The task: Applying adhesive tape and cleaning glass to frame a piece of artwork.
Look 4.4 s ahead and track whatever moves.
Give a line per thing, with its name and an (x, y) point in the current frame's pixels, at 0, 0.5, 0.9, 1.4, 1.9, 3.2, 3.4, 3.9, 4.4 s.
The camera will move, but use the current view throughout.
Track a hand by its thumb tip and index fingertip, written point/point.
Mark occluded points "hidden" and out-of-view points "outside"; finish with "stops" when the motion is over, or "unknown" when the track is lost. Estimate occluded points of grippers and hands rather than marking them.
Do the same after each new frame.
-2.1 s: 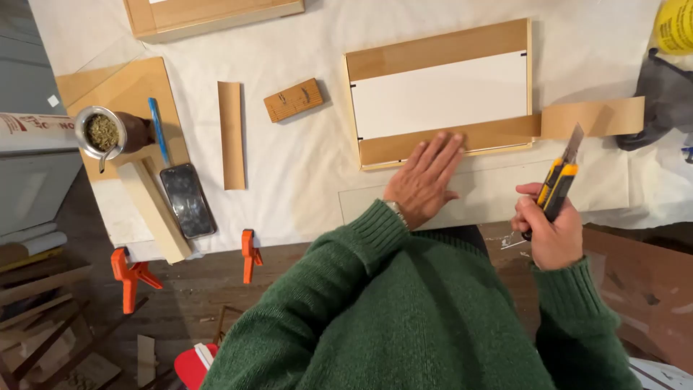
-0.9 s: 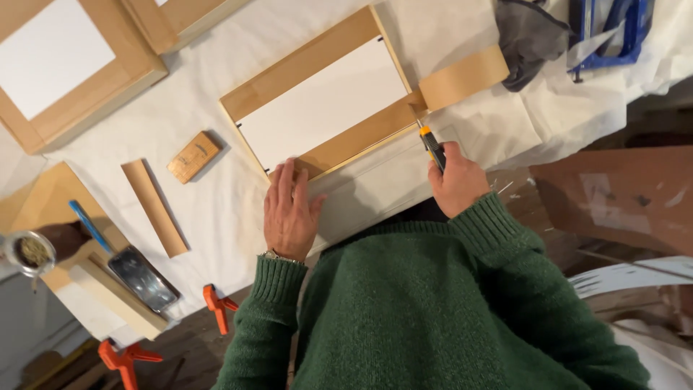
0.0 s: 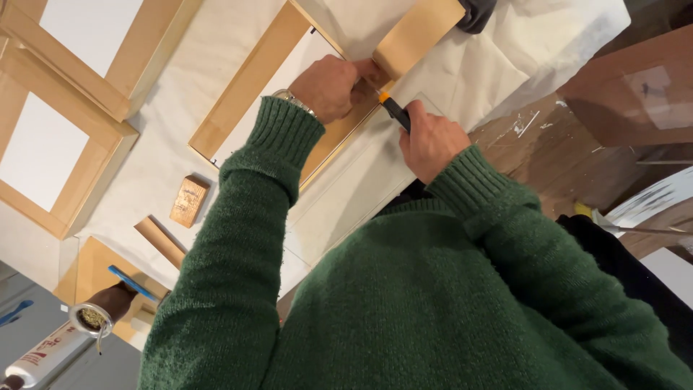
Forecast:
black and orange utility knife: (395, 110) (394, 103) (392, 104) (388, 102) (389, 105) (549, 77) stops
roll of brown paper tape: (420, 35) (420, 35) (420, 35) (420, 35) (420, 35) (434, 25) (373, 134) (177, 231) (124, 187)
long strip of brown tape: (330, 141) (331, 139) (330, 139) (329, 140) (330, 141) (304, 159) stops
left hand: (358, 93)/(374, 76) (354, 91)/(369, 74) (357, 90)/(367, 73) (355, 89)/(366, 72) (355, 90)/(364, 72) (320, 204)/(301, 190) (362, 228)/(267, 211) (159, 266)/(162, 253) (124, 218)/(121, 226)
right hand: (404, 133)/(413, 119) (403, 125)/(414, 113) (400, 126)/(413, 116) (398, 124)/(413, 115) (399, 128)/(414, 116) (452, 33)/outside (361, 141)/(319, 144) (344, 237)/(314, 207) (372, 212)/(361, 182)

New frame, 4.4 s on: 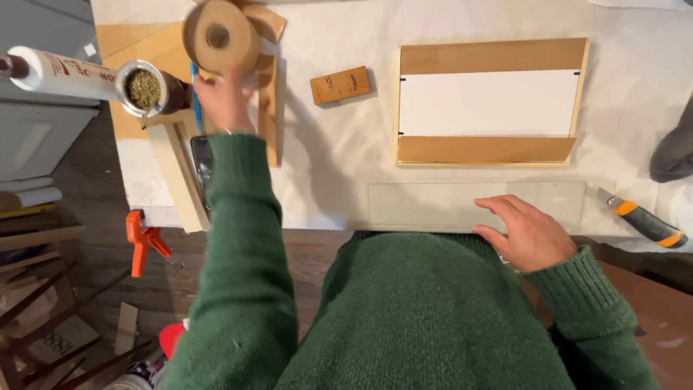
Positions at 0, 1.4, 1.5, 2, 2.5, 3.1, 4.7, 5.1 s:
long strip of brown tape: (485, 149) (488, 175) (482, 194) (459, 216) (452, 204) (456, 204) (458, 197) (456, 193)
black foam brush with wooden handle: hidden hidden hidden hidden hidden outside hidden (446, 213)
left hand: (230, 63)/(206, 66) (419, 169)/(421, 166) (408, 178)/(409, 180) (388, 215)/(385, 206) (392, 204)/(381, 188) (399, 204)/(394, 203) (397, 208)/(395, 196) (387, 216)/(392, 202)
right hand: (478, 229)/(481, 202) (552, 188)/(559, 189) (560, 201)/(564, 210) (535, 227)/(543, 214) (522, 206)/(540, 197) outside unknown

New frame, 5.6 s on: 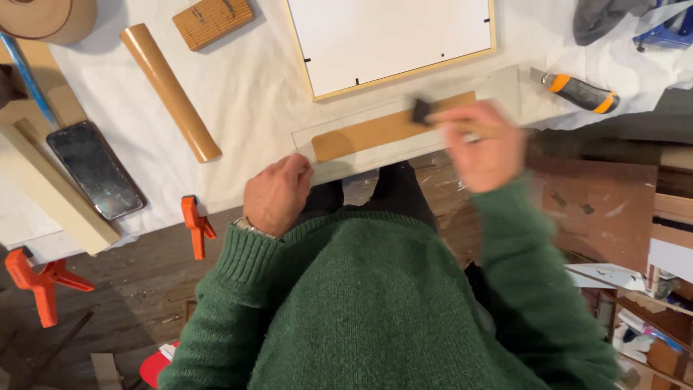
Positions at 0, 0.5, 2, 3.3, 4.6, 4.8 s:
black foam brush with wooden handle: (446, 118) (456, 107) (364, 134) (306, 167) outside outside
left hand: (310, 172)/(305, 167) (291, 161)/(280, 191) (251, 152)/(257, 180) (246, 151)/(254, 177) (245, 147)/(262, 167) (256, 166)/(276, 184)
right hand: (451, 123)/(447, 118) (467, 111)/(463, 102) (357, 158)/(356, 145) (325, 173)/(318, 159) outside outside

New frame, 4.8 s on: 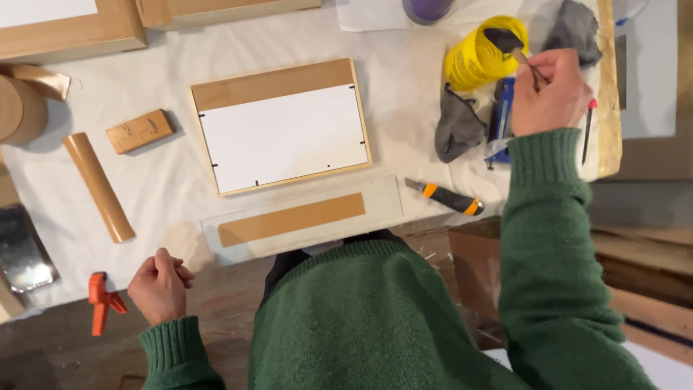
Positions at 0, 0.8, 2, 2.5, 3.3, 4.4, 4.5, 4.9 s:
long strip of brown tape: (291, 219) (291, 219) (286, 220) (275, 222) (288, 177) stops
black foam brush with wooden handle: (518, 54) (490, 76) stops
left hand: (163, 250)/(182, 264) (183, 241)/(200, 258) (180, 233)/(194, 250) (255, 257)/(238, 227) (218, 199)/(198, 182) (195, 215)/(174, 201) (222, 217)/(203, 197) (286, 227)/(246, 192)
right hand: (525, 73)/(535, 69) (375, 210)/(369, 209) (367, 216)/(365, 203) (316, 208)/(309, 203) (364, 160)/(368, 156) stops

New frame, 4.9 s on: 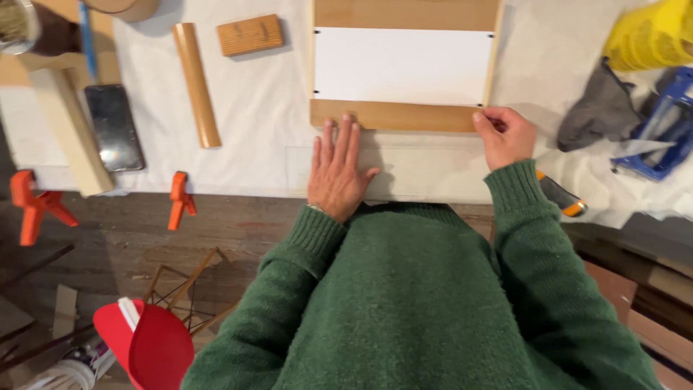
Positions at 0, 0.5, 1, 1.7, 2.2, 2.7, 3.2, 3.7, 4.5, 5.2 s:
left hand: (381, 169)/(353, 122) (395, 169)/(372, 119) (456, 183)/(466, 133) (457, 185)/(463, 134) (457, 186)/(463, 135) (466, 186)/(462, 134) (469, 187)/(461, 135) (469, 187)/(460, 134) (297, 158)/(263, 135) (326, 123)/(332, 137)
right hand: (478, 116)/(483, 114) (478, 115)/(481, 111) (475, 116)/(476, 112) (473, 116)/(471, 113) (472, 116)/(470, 113) (472, 116)/(469, 114) (471, 117)/(469, 114) (480, 120)/(495, 106) (472, 126)/(498, 114) (478, 124)/(501, 115)

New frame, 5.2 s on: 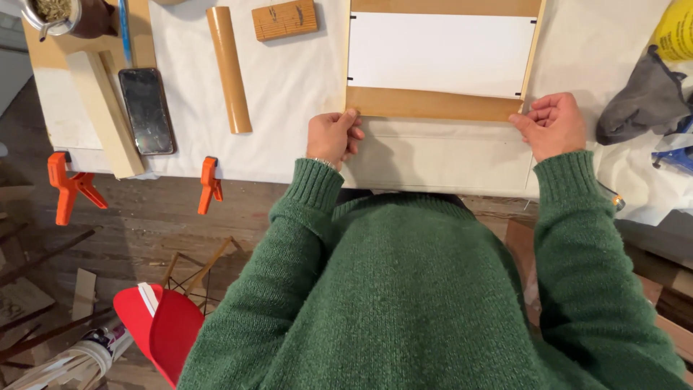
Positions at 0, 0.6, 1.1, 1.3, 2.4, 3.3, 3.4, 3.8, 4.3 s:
long strip of brown tape: (435, 105) (430, 106) (419, 105) (424, 109) (452, 112) (413, 116) (414, 115) (445, 94) (445, 94)
dark gray cloth: (643, 102) (643, 102) (643, 102) (643, 102) (643, 102) (627, 117) (638, 129) (621, 152) (390, 201)
left hand: (354, 111)/(359, 126) (348, 111)/(355, 125) (328, 107)/(334, 121) (334, 89)/(334, 108) (339, 87)/(338, 105) (348, 90)/(343, 116) (346, 90)/(341, 115) (436, 141)/(450, 89) (371, 162)/(380, 144)
right hand: (513, 117)/(538, 108) (510, 119)/(534, 109) (513, 125)/(526, 119) (504, 130)/(513, 126) (387, 117)/(390, 117) (623, 122)/(639, 129) (641, 139)/(647, 138) (575, 164)/(581, 134) (391, 199)/(400, 173)

